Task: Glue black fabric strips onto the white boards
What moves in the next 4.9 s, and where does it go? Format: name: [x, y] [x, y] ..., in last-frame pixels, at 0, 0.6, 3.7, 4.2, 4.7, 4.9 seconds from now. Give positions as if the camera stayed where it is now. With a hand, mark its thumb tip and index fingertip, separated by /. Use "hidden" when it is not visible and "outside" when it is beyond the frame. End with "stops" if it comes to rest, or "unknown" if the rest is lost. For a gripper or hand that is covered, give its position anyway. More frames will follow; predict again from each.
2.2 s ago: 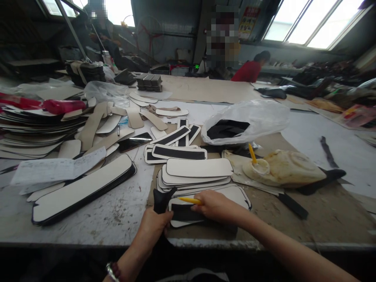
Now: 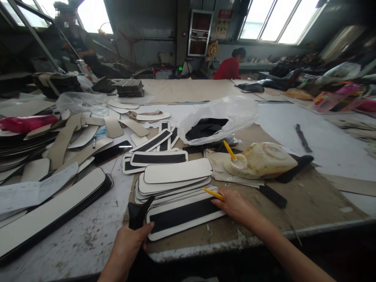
yellow-handled glue brush: [218, 196] [224, 191] [205, 152] [212, 191] [188, 211] [213, 206]
bunch of black fabric strips: [137, 215] [136, 216] [115, 174] [124, 196] [135, 219] [134, 220]
white rounded board: [185, 214] [185, 219] [168, 173] stops
black fabric strip: [185, 214] [185, 215] [169, 174] stops
left hand: [153, 221]/[145, 239] [153, 221]/[144, 241] [130, 172]/[119, 187] unknown
right hand: [215, 201]/[217, 201] [220, 197]/[221, 195] [195, 154]/[202, 165] [203, 180]/[198, 195] [173, 207]/[177, 212] [201, 200]/[204, 206]

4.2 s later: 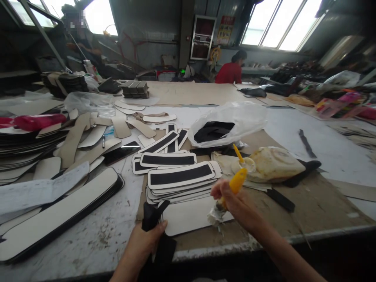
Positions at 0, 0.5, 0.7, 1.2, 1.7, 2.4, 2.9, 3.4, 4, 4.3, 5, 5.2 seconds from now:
yellow-handled glue brush: [230, 193] [204, 212] [228, 208] [249, 202] [194, 227] [243, 207] [184, 236] [208, 233] [230, 228] [234, 203] [163, 212] [174, 216]
bunch of black fabric strips: [140, 196] [150, 219] [149, 220] [150, 220] [148, 220] [147, 219] [139, 254] [165, 252] [143, 261] [133, 265] [144, 213] [144, 214]
black fabric strip: hidden hidden hidden hidden hidden hidden hidden [189, 226] [201, 245] [242, 244] [187, 223] [180, 226]
right hand: [223, 182]/[214, 197] [189, 207]/[193, 213] [215, 201]/[218, 208] [237, 195]/[240, 202] [179, 219]/[179, 225] [232, 199]/[235, 205] [160, 244]/[168, 243] [190, 226]/[192, 245] [212, 213]/[211, 219] [212, 207]/[220, 216] [164, 217]/[168, 217] [181, 222]/[183, 221]

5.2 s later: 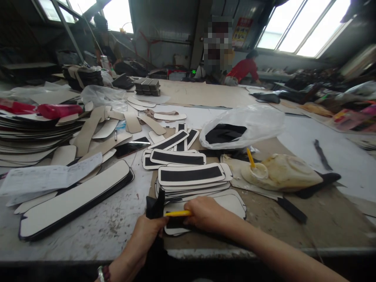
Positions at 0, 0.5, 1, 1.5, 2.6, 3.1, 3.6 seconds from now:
yellow-handled glue brush: [183, 213] [231, 201] [230, 201] [230, 201] [248, 203] [257, 208] [262, 215]
bunch of black fabric strips: [154, 208] [156, 208] [156, 210] [158, 209] [150, 209] [141, 219] [134, 226]
white rounded board: [223, 204] [223, 204] [223, 204] [223, 204] [202, 219] [201, 224] [204, 233]
black fabric strip: [189, 223] [200, 214] [202, 214] [201, 214] [199, 219] [201, 222] [203, 229]
left hand: [169, 217]/[162, 229] [170, 215]/[163, 234] [172, 215]/[164, 231] [172, 214]/[164, 224] [167, 216]/[155, 234] [158, 221]/[149, 245] [156, 230]/[152, 236]
right hand: [190, 219]/[192, 219] [229, 204]/[232, 207] [228, 205]/[232, 208] [227, 205]/[231, 208] [242, 202]/[244, 211] [237, 210]/[243, 223] [243, 216]/[249, 230]

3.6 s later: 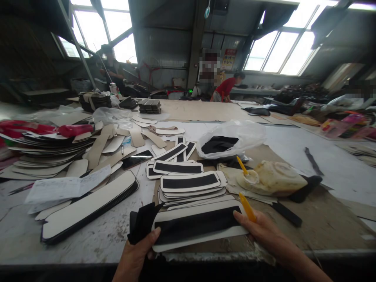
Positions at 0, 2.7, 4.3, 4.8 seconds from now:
yellow-handled glue brush: [248, 211] [240, 204] [269, 163] [257, 174]
bunch of black fabric strips: [142, 223] [139, 214] hidden hidden
white rounded board: [200, 225] [191, 220] [187, 182] [187, 182]
black fabric strip: [200, 225] [191, 221] [187, 182] [187, 182]
left hand: [160, 226]/[157, 234] [159, 215]/[156, 223] unknown
right hand: [233, 212]/[240, 225] [225, 205]/[234, 220] [259, 158]/[258, 165] [246, 172]/[248, 176]

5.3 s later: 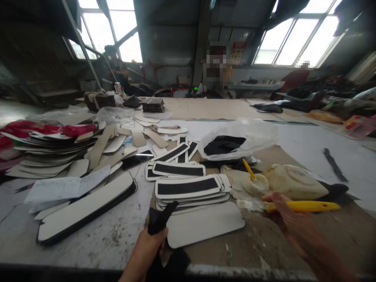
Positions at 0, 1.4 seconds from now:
yellow-handled glue brush: [285, 207] [253, 215]
right hand: [272, 196]/[264, 203] [242, 208]/[241, 211]

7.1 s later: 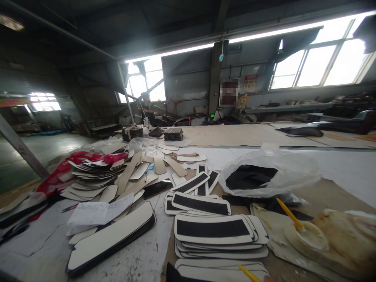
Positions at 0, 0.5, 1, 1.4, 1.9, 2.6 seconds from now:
yellow-handled glue brush: hidden hidden outside outside outside [274, 281]
bunch of black fabric strips: [175, 274] [171, 276] [167, 278] [165, 273] [172, 269] [173, 271]

